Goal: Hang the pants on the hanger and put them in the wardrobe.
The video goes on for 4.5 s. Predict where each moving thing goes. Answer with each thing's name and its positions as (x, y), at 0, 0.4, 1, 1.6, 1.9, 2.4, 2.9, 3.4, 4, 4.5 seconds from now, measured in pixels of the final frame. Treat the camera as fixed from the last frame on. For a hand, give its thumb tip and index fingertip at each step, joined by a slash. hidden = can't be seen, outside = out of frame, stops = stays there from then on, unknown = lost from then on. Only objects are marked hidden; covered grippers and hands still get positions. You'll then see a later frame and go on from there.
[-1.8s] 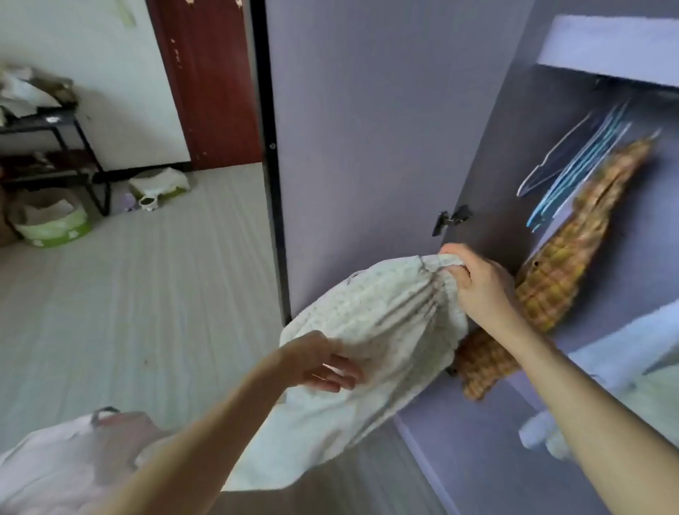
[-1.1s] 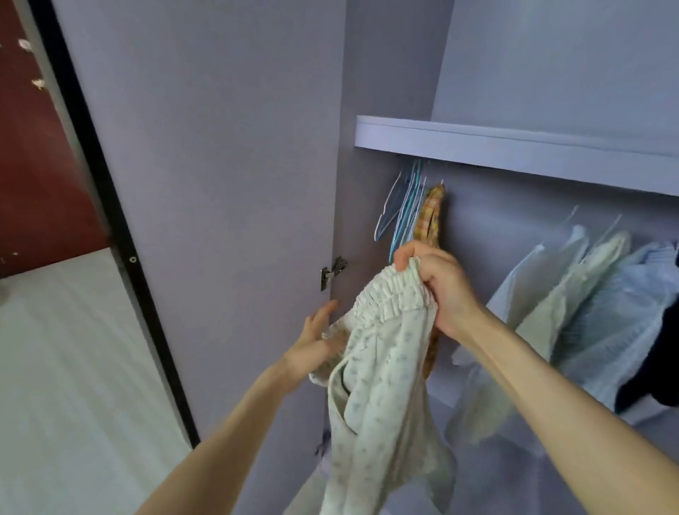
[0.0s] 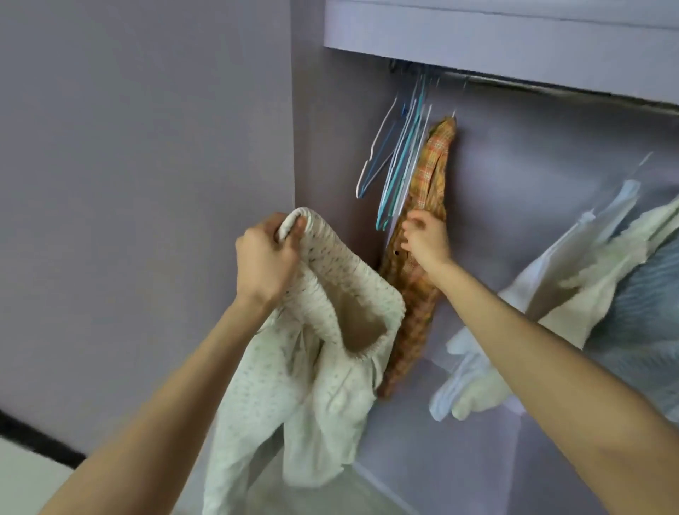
cream patterned pants: (308, 356) (310, 315) (330, 317) (299, 389) (280, 459) outside (290, 494) (290, 504) outside outside
white wire hanger: (414, 165) (406, 156) (414, 149) (416, 240) (415, 362) (430, 462) (493, 494) (385, 489) (400, 320) (350, 375)
left hand: (297, 214)/(289, 248) (302, 211)/(297, 240) (316, 218)/(312, 242) (286, 267)/(289, 292) (272, 308)/(270, 339) (279, 329)/(286, 353) (268, 327)/(267, 329) (268, 334)/(270, 334) (268, 343)/(266, 346) (190, 361)/(195, 373)
right hand: (407, 223)/(402, 217) (389, 185)/(392, 181) (386, 183)/(387, 176) (390, 337)/(383, 336) (411, 358)/(409, 385) (412, 387)/(420, 411) (396, 425)/(384, 421) (397, 415)/(393, 425) (463, 326)/(444, 367) (422, 334)/(407, 370)

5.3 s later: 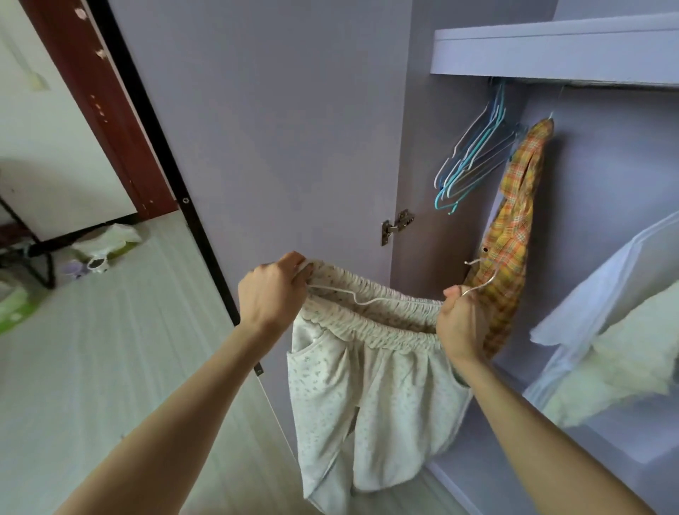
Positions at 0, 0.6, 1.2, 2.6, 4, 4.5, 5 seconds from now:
cream patterned pants: (377, 382) (387, 373) (411, 382) (417, 392) (442, 275) (459, 236) (469, 258)
white wire hanger: (408, 308) (411, 306) (462, 292) (450, 306) (488, 133) (508, 113) (507, 125)
left hand: (296, 259)/(300, 263) (320, 259)/(317, 260) (349, 352)/(350, 334) (369, 301)/(367, 303) (414, 180)/(424, 148) (400, 184)/(406, 162) (401, 189)/(405, 165)
right hand: (460, 292)/(447, 293) (429, 296)/(424, 301) (482, 261)/(469, 271) (524, 348)/(522, 325) (495, 179)/(500, 178) (510, 141)/(517, 135) (500, 167)/(521, 152)

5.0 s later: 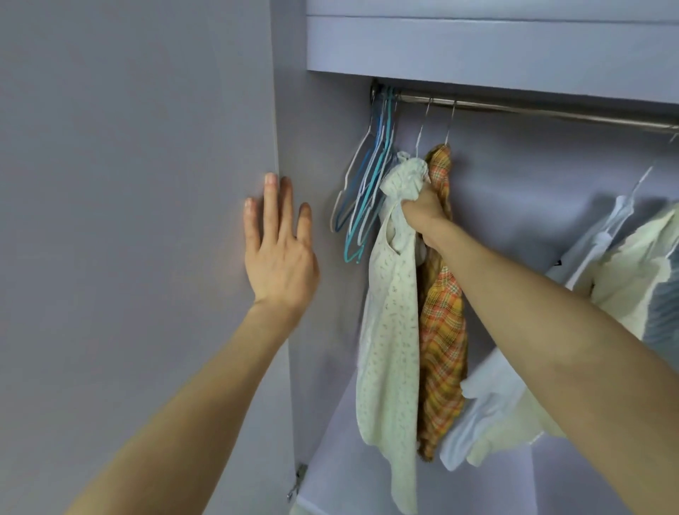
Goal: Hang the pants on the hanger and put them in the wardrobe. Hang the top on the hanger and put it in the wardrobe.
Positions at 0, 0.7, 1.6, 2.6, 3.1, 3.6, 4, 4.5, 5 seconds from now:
cream patterned pants: (390, 319) (384, 295) stops
left hand: (289, 243)/(290, 206) (224, 477)/(228, 415) unknown
right hand: (405, 199)/(422, 180) (339, 458)/(315, 443) unknown

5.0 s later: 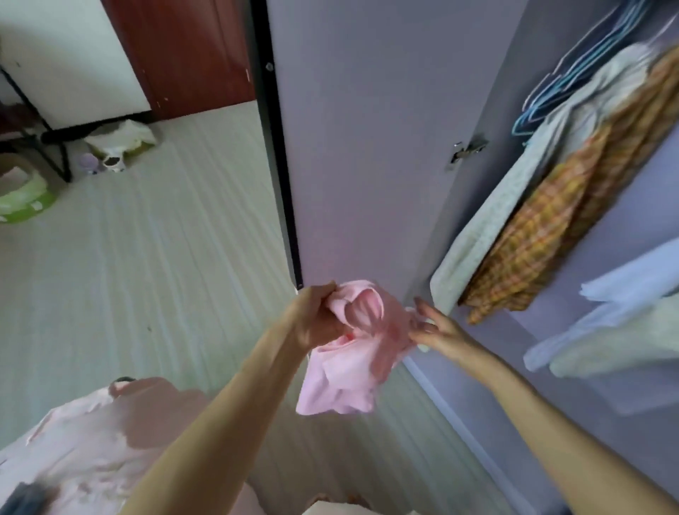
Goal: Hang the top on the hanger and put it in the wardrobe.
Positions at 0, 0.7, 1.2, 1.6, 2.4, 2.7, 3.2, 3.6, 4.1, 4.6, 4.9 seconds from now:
plain pink top: (352, 345) (453, 341) (534, 326) (599, 274) (475, 164) (487, 151) (492, 154) (478, 171) (481, 204) (519, 231) (541, 256)
pale mint hanger: hidden hidden hidden hidden hidden (581, 91) (609, 73) (596, 79) (551, 183) (617, 233) outside
left hand: (337, 288)/(361, 292) (467, 341)/(452, 301) (425, 251)/(436, 249) (529, 118)/(518, 144) (467, 119)/(479, 116) (471, 114)/(477, 117) (472, 119)/(476, 122) (487, 122)/(486, 122) (477, 151)/(476, 153) (538, 164)/(508, 175) (544, 194)/(551, 201)
right hand: (404, 332)/(411, 298) (511, 269)/(504, 256) (668, 317)/(671, 311) outside (567, 127)/(564, 119) (571, 86)/(574, 99) (590, 92)/(581, 102) (567, 99)/(569, 98) (549, 202)/(556, 200) (676, 269)/(667, 286) outside

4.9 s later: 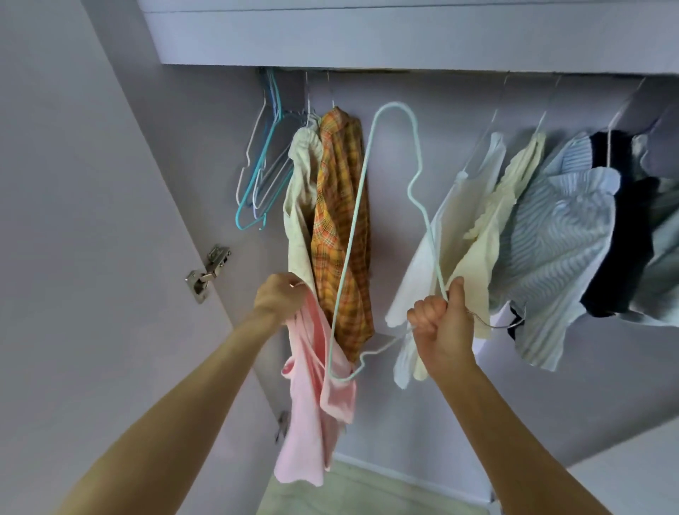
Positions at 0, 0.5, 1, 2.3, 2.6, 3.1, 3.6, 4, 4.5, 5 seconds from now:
plain pink top: (315, 382) (336, 370) (331, 359) (377, 384) (374, 384) (403, 373) (413, 401) (388, 384) (368, 305) (392, 291)
pale mint hanger: (387, 250) (363, 298) (357, 300) (379, 299) (387, 287) (390, 274) (409, 312) (397, 288) (404, 185) (437, 162)
left hand: (297, 286)/(307, 288) (294, 271)/(297, 274) (299, 244)/(305, 241) (322, 296)/(326, 287) (314, 286)/(321, 290) (335, 245)/(337, 224) (388, 266)/(399, 267) (357, 227)/(365, 213) (346, 150)/(358, 84) (360, 126)/(380, 47)
right hand: (452, 277)/(456, 316) (442, 277)/(441, 312) (413, 285)/(411, 308) (394, 248)/(397, 287) (423, 290)/(428, 297) (412, 277)/(411, 294) (424, 306)/(414, 317) (400, 268)/(395, 268) (407, 178)/(394, 174) (442, 142)/(434, 136)

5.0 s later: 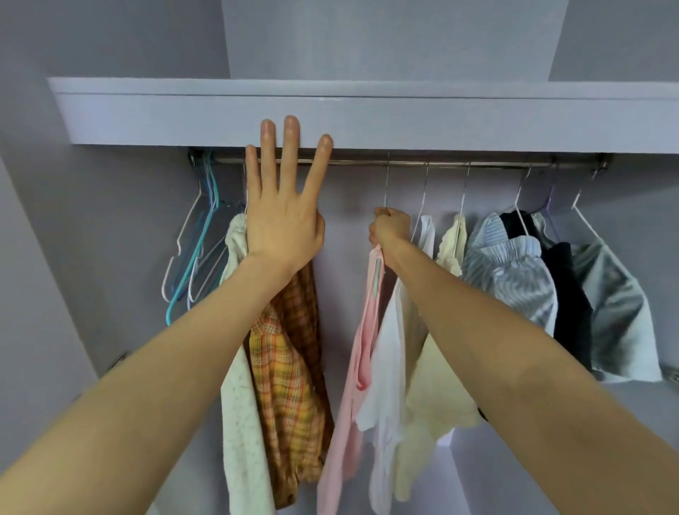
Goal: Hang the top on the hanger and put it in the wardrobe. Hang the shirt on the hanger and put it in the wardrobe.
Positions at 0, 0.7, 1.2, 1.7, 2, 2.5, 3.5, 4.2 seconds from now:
plain pink top: (355, 382) (378, 387) (383, 428) hidden hidden hidden hidden hidden
pale mint hanger: (382, 239) (388, 240) (368, 304) hidden hidden hidden hidden hidden
left hand: (304, 203)/(319, 131) (290, 303)/(295, 247) outside unknown
right hand: (383, 221)/(374, 217) (387, 292)/(372, 281) outside unknown

